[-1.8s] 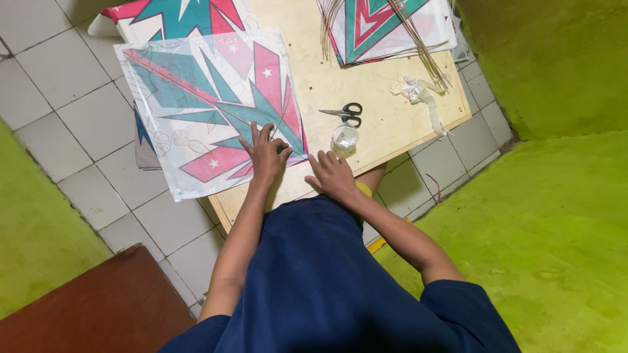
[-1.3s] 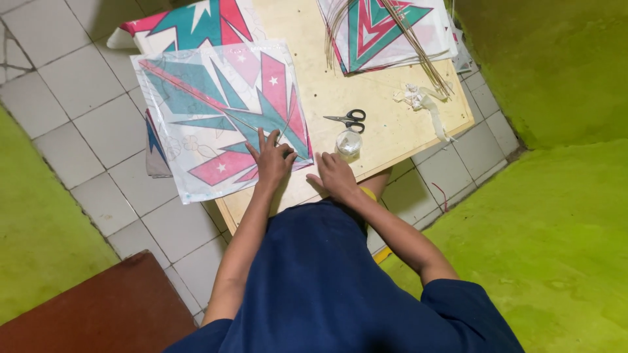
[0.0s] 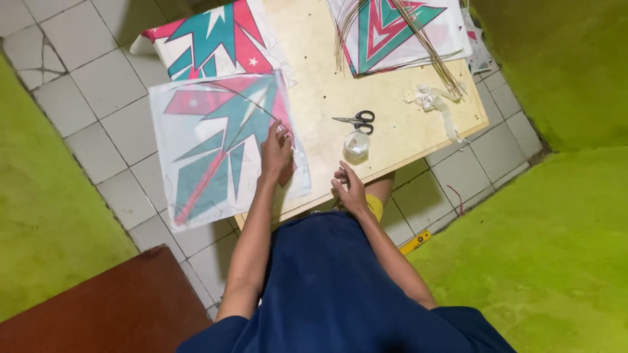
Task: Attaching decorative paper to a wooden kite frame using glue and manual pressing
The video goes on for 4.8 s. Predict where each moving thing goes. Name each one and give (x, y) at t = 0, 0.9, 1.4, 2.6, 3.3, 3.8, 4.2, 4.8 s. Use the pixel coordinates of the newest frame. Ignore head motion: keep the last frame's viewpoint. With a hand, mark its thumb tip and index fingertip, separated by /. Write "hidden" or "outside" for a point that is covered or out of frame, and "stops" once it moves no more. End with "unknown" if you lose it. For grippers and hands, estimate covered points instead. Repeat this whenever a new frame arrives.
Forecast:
white kite with teal and pink star pattern: (230, 147) (254, 128) (250, 128) (261, 121) (264, 131) (251, 110) (257, 108) (260, 107)
small clear glue jar: (356, 147) (356, 147) (355, 134) (369, 137) (378, 140) (375, 141) (363, 142) (363, 142)
left hand: (290, 140)/(280, 121) (292, 121)/(288, 107) (223, 210)/(206, 218) (231, 200)/(230, 201) (252, 214)/(244, 208) (285, 196)/(256, 189) (283, 192)/(273, 187) (292, 179)/(291, 169)
right hand: (332, 180)/(341, 161) (335, 182)/(341, 166) (344, 157)/(350, 152) (363, 149)/(370, 141) (368, 151)/(378, 144) (366, 150)/(374, 140) (354, 154)/(362, 142) (356, 155)/(363, 141)

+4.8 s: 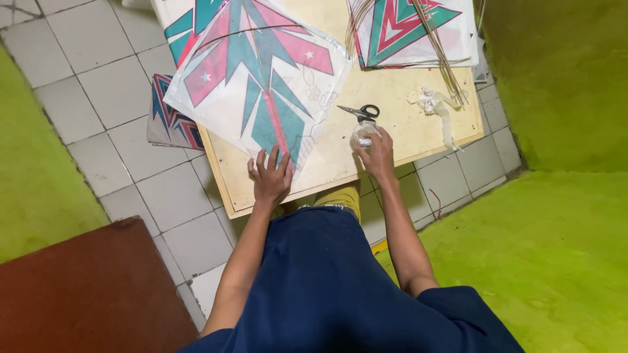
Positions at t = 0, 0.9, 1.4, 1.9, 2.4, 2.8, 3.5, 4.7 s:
right hand: (355, 149)/(364, 136) (325, 167)/(329, 158) (295, 189)/(291, 169) (293, 189)/(293, 169) (297, 183)/(298, 164) (297, 185)/(295, 165) (297, 191)/(295, 172) (348, 149)/(354, 138)

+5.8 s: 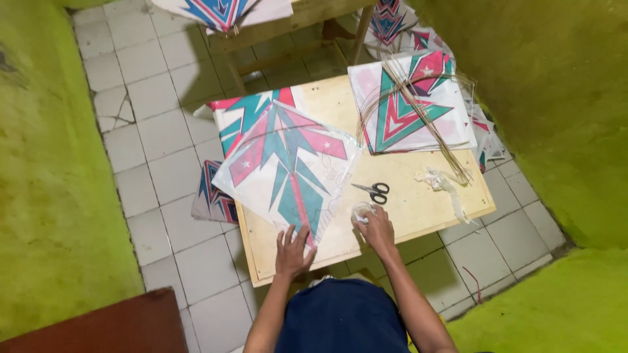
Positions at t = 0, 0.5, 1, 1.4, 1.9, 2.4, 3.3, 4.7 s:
left hand: (316, 247)/(309, 227) (318, 253)/(309, 231) (318, 259)/(309, 235) (316, 269)/(314, 239) (316, 270)/(313, 239) (314, 269)/(307, 238) stops
right hand: (355, 225)/(362, 217) (356, 225)/(363, 219) (360, 223)/(367, 214) (351, 224)/(360, 217) (350, 230)/(359, 216) (322, 255)/(327, 239) (313, 248)/(314, 232) (324, 241)/(324, 230)

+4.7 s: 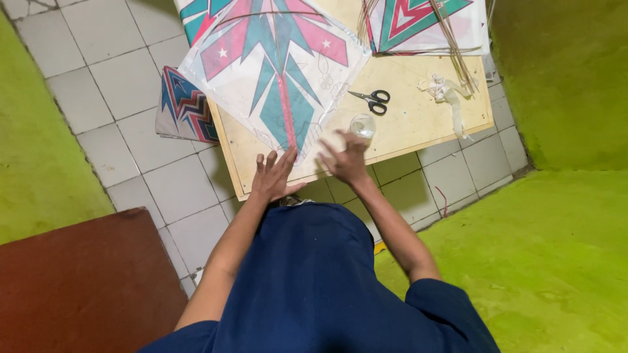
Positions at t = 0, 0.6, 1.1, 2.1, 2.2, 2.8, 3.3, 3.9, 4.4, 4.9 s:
white kite with teal and pink star pattern: (280, 72) (279, 75) (277, 82) (277, 84) (278, 82) stops
right hand: (317, 152)/(318, 140) (351, 143)/(361, 135) (351, 142)/(362, 136) (307, 167)/(308, 148) (307, 166)/(307, 148) (304, 168)/(306, 147) (306, 167)/(310, 146) (306, 168)/(310, 148) (310, 165)/(315, 147) (314, 160)/(318, 145)

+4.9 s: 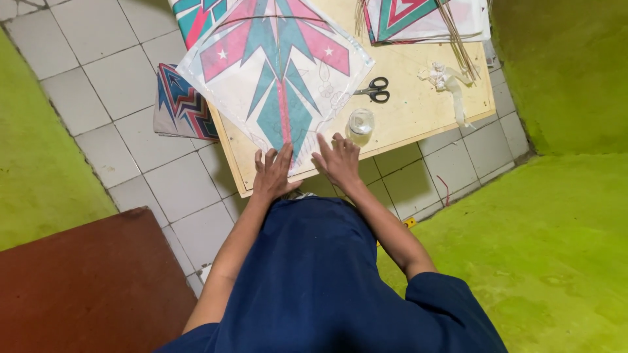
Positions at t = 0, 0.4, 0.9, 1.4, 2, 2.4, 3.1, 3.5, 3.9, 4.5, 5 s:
right hand: (314, 153)/(318, 138) (356, 135)/(368, 119) (349, 138)/(357, 131) (351, 139)/(357, 130) (308, 162)/(312, 143) (308, 162)/(312, 140) (308, 163)/(313, 140) (305, 163)/(312, 141) (309, 160)/(315, 138) (355, 135)/(364, 120) (351, 137)/(357, 129)

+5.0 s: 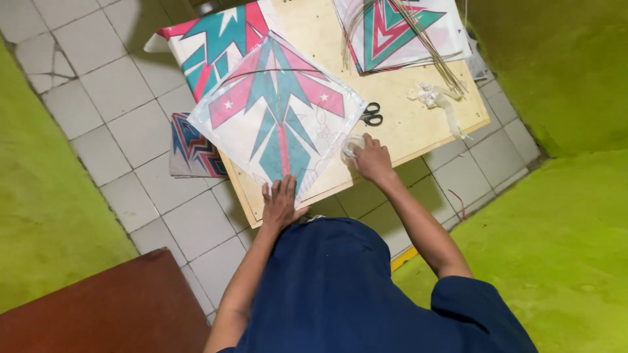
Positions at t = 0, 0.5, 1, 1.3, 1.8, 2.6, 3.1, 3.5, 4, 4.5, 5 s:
right hand: (350, 161)/(355, 153) (352, 159)/(359, 150) (328, 174)/(329, 159) (316, 187)/(316, 167) (311, 192)/(312, 174) (312, 192)/(312, 174) (317, 182)/(317, 166) (319, 182)/(318, 168) (362, 164)/(365, 146) (350, 171)/(359, 165) (357, 165)/(366, 158)

